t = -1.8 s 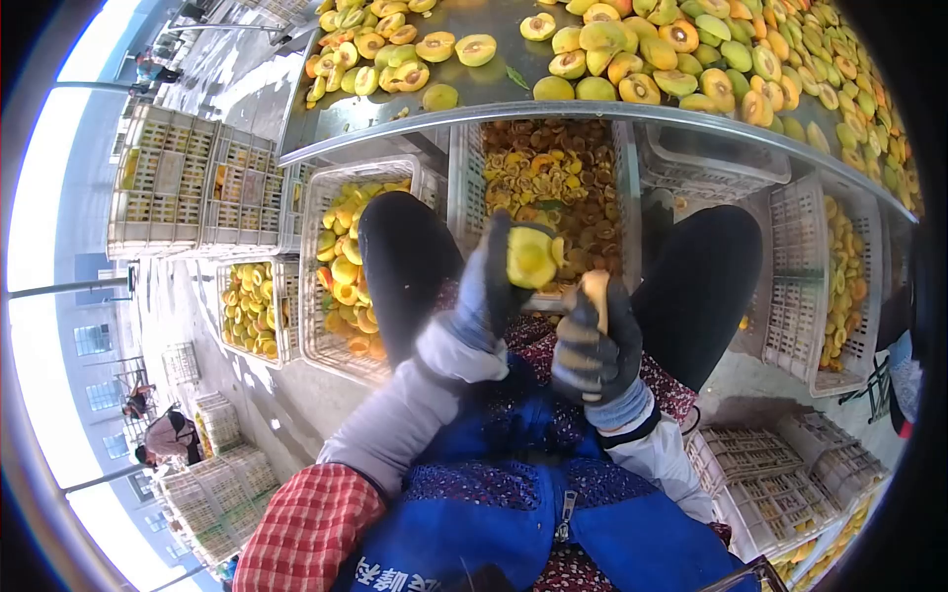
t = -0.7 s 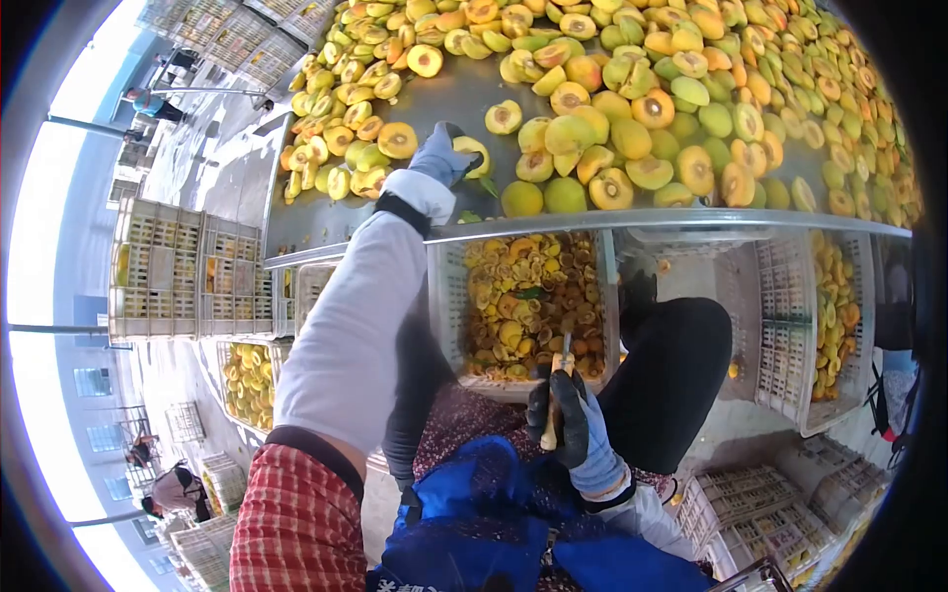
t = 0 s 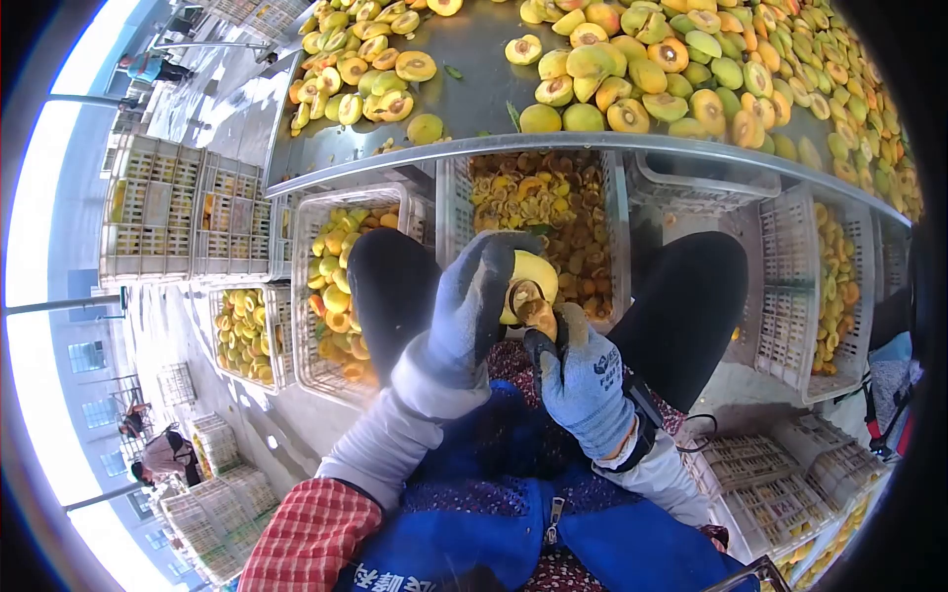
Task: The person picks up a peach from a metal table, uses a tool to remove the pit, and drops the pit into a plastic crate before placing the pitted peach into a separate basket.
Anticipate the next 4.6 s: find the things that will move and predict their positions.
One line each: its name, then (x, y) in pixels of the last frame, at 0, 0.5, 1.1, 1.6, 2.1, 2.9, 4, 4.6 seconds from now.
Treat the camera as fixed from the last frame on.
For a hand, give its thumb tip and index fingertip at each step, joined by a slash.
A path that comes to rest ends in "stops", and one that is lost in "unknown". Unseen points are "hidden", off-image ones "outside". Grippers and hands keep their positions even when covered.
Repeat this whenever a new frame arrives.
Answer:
pitting tool with wooden handle: (541, 315) (547, 333) (548, 332) (548, 342) (541, 337) (564, 309) (531, 349) (539, 343)
peach half: (527, 284) (529, 301) (519, 296) (517, 306) (511, 302) (506, 327) (511, 313) (529, 307)
left hand: (488, 245)/(529, 245) (509, 286)/(528, 264) (545, 287)/(542, 272) (529, 298)/(527, 276) (533, 293)/(526, 280) (519, 305)/(530, 283) (523, 301)/(522, 286) (537, 297)/(539, 278)
right hand: (540, 343)/(556, 303) (534, 368)/(550, 326) (538, 365)/(558, 317) (530, 371)/(552, 327) (534, 371)/(535, 338) (534, 338)/(540, 299) (523, 384)/(532, 337) (547, 346)/(529, 379)

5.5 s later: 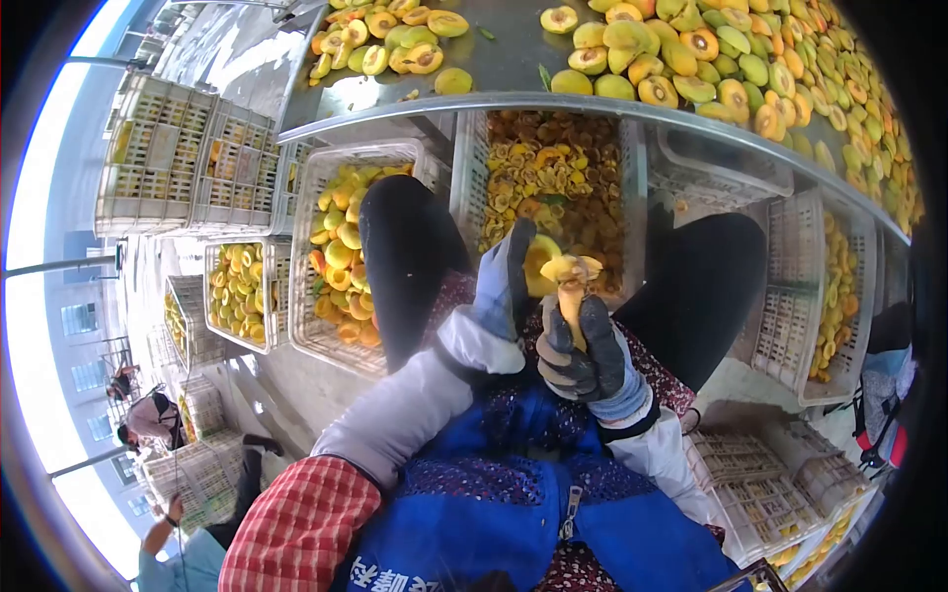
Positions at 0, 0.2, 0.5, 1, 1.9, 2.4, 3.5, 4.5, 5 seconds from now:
pitting tool with wooden handle: (570, 299) (569, 287) (573, 294) (580, 250) (550, 275) (566, 285) (557, 298) (568, 310) (570, 280)
peach half: (539, 265) (484, 251) (313, 232) hidden hidden hidden hidden hidden hidden
peach half: (453, 83) (453, 83) (453, 83) (473, 64) (546, 230) (564, 236) (565, 267) (579, 273) (490, 241)
left hand: (515, 225)/(542, 236) (461, 211)/(482, 219) (322, 222)/(304, 219) (491, 70)/(461, 57) (516, 209)/(533, 196) (538, 232)/(546, 205) (556, 248)/(566, 243) (584, 272)/(592, 250) (463, 217)/(486, 208)
right hand: (586, 291)/(557, 334) (589, 280)/(558, 315) (593, 286)/(562, 324) (596, 249)/(568, 279) (542, 308)/(561, 269) (555, 323)/(580, 277) (565, 308)/(543, 333) (586, 303)/(561, 342) (582, 282)/(556, 309)

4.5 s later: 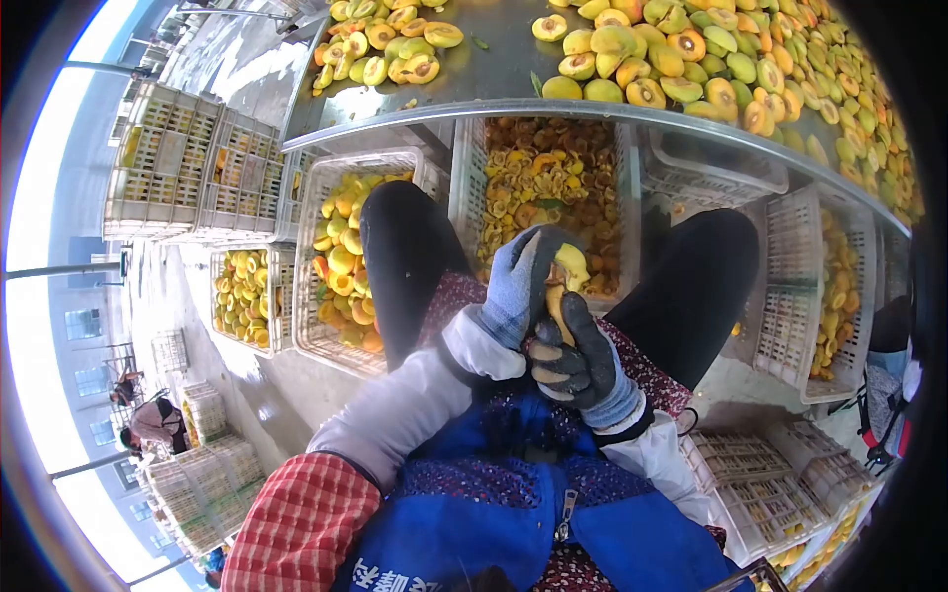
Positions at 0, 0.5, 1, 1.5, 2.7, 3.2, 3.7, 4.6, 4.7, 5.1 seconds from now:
pitting tool with wooden handle: (557, 303) (560, 276) (551, 283) (715, 34) outside (569, 182) (580, 216) (531, 288) (527, 296) (550, 286)
peach half: (567, 268) (482, 239) hidden hidden hidden hidden hidden hidden hidden hidden
orange peach half: hidden hidden hidden hidden hidden (520, 181) (519, 222) (519, 258) (516, 258) (541, 252)
heap of peach halves: (630, 50) (630, 50) (630, 50) (641, 65) (544, 46) (549, 54) stops
left hand: (572, 267)/(579, 246) (456, 217)/(478, 208) (344, 262)/(342, 259) (459, 56)/(462, 48) (476, 7)/outside (557, 231)/(525, 133) (484, 246)/(497, 174) (500, 233)/(516, 229) (503, 235)/(518, 228) (519, 240)/(535, 226)
right hand: (575, 296)/(550, 334) (572, 278)/(546, 304) (564, 280)/(538, 320) (706, 38)/(720, 25) (590, 9)/(603, 0) (532, 262)/(542, 193) (541, 243)/(535, 238) (528, 318)/(544, 298) (532, 323)/(545, 302) (542, 321)/(566, 274)

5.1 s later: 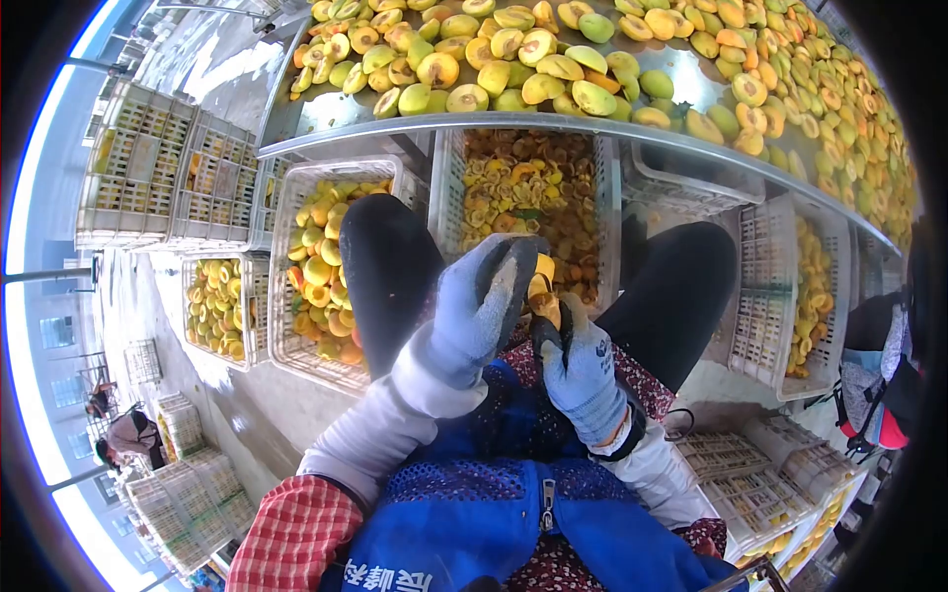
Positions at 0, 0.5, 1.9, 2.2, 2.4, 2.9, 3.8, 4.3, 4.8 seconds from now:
pitting tool with wooden handle: (545, 306) (530, 315) (564, 322) (545, 312) (542, 291) (574, 248) (590, 216) (583, 246) (546, 288)
orange peach half: (539, 275) (532, 284) (514, 276) (325, 250) hidden hidden hidden hidden hidden
peach half: (467, 99) (467, 99) (467, 99) (467, 99) (467, 99) (469, 95) (517, 128) (528, 231) (536, 257)
left hand: (518, 264)/(533, 248) (510, 267)/(525, 253) (492, 240)/(515, 247) (315, 249)/(313, 234) (336, 194)/(328, 193) (482, 96)/(465, 83) (530, 148)/(513, 94) (516, 201)/(534, 205) (514, 234)/(527, 229)
right hand: (537, 341)/(560, 294) (526, 354)/(534, 318) (577, 304)/(558, 343) (565, 288)/(531, 318) (547, 284)/(521, 308) (575, 248)/(554, 264) (586, 223)/(564, 230) (575, 275)/(584, 232) (544, 318)/(555, 286)

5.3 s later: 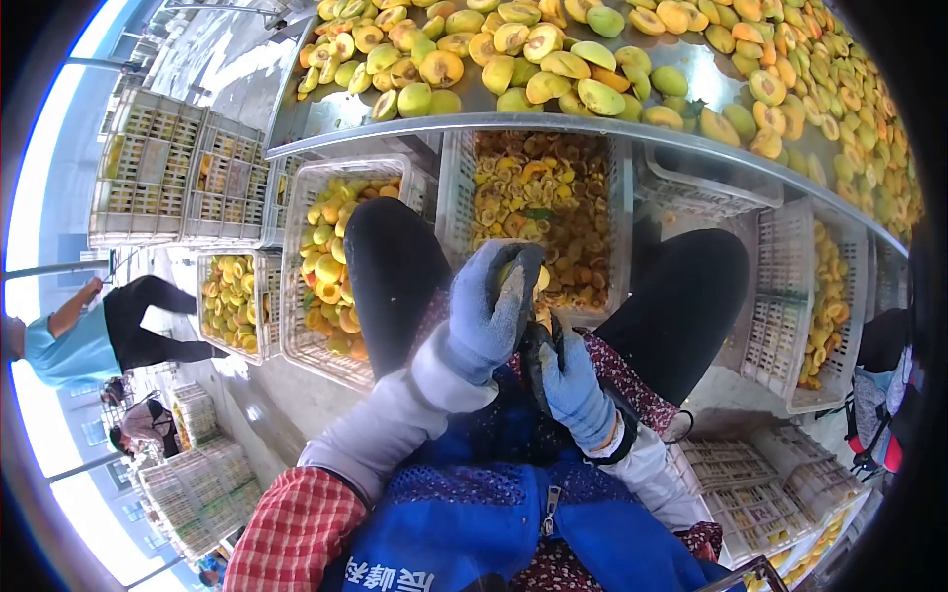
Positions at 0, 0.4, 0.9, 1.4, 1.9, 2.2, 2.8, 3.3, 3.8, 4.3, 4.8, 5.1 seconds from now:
pitting tool with wooden handle: (542, 317) (546, 319) (535, 323) (531, 359) (537, 342) (537, 338) (523, 333) (549, 286) (558, 248) (533, 300) (539, 309) (537, 333)
peach half: (523, 278) (528, 283) (517, 286) (525, 301) (546, 310) (469, 288) hidden hidden hidden hidden hidden hidden
orange peach half: (498, 74) (498, 74) (498, 74) (498, 74) (498, 74) (498, 74) (498, 74) (499, 69) (523, 206) (529, 260) (527, 265) (524, 281)
left hand: (522, 264)/(534, 252) (530, 269)/(537, 254) (525, 273)/(540, 269) (548, 296)/(559, 279) (553, 295)/(570, 291) (452, 252)/(481, 260) (449, 280)/(445, 261) (509, 77)/(479, 63) (524, 194)/(522, 170) (510, 240)/(527, 228) (549, 259)/(556, 250) (542, 278)/(550, 254)
right hand: (531, 350)/(550, 310) (536, 350)/(529, 319) (530, 349)/(532, 324) (542, 334)/(524, 356) (557, 329)/(531, 368) (551, 329)/(525, 369) (543, 318)/(511, 359) (566, 275)/(541, 311) (557, 276)/(554, 261) (520, 331)/(545, 292) (545, 327)/(526, 322) (548, 335)/(530, 355)

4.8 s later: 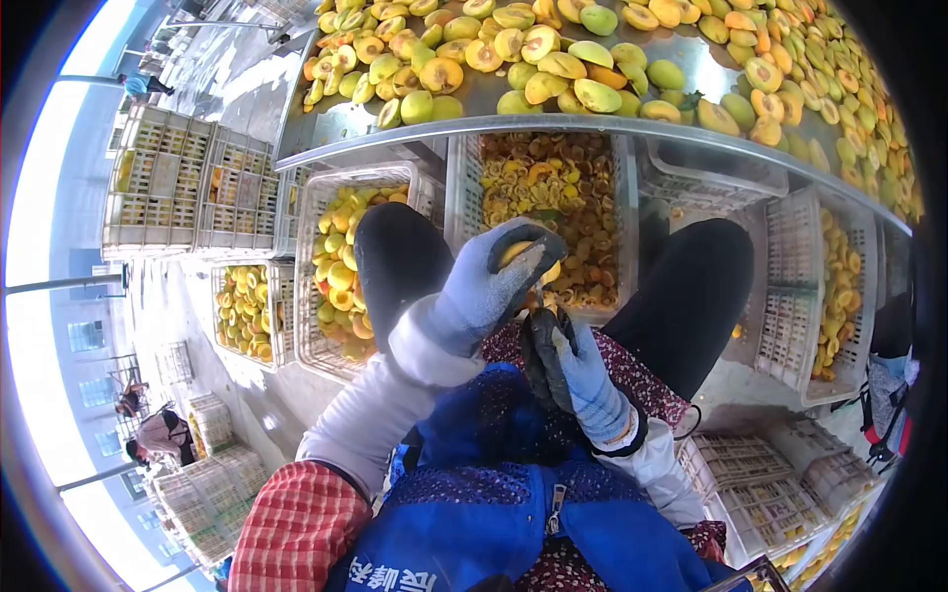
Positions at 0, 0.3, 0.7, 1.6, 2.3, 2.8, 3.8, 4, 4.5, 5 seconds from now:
pitting tool with wooden handle: (544, 305) (541, 327) (541, 337) (554, 282) (555, 252) (553, 287) (567, 304) (559, 312) stops
orange peach half: (530, 262) (528, 278) (536, 286) hidden hidden hidden hidden hidden hidden hidden
peach half: (514, 104) (514, 104) (514, 104) (514, 102) (535, 213) (518, 258) (540, 263) (535, 270) stops
left hand: (549, 254)/(556, 245) (544, 273)/(550, 250) (550, 279)/(560, 264) (527, 101)/(494, 87) (514, 177)/(545, 166) (489, 212)/(528, 222) (562, 256)/(563, 241) (558, 262)/(558, 244) (566, 273)/(563, 262) (561, 267)/(558, 259)
right hand: (550, 322)/(532, 318) (552, 329)/(535, 350) (556, 325)/(540, 370) (563, 267)/(541, 305) (558, 285)/(550, 258) (549, 316)/(572, 267) (547, 336)/(579, 291) (540, 341)/(565, 292) (547, 348)/(545, 303) (545, 335)/(539, 299)

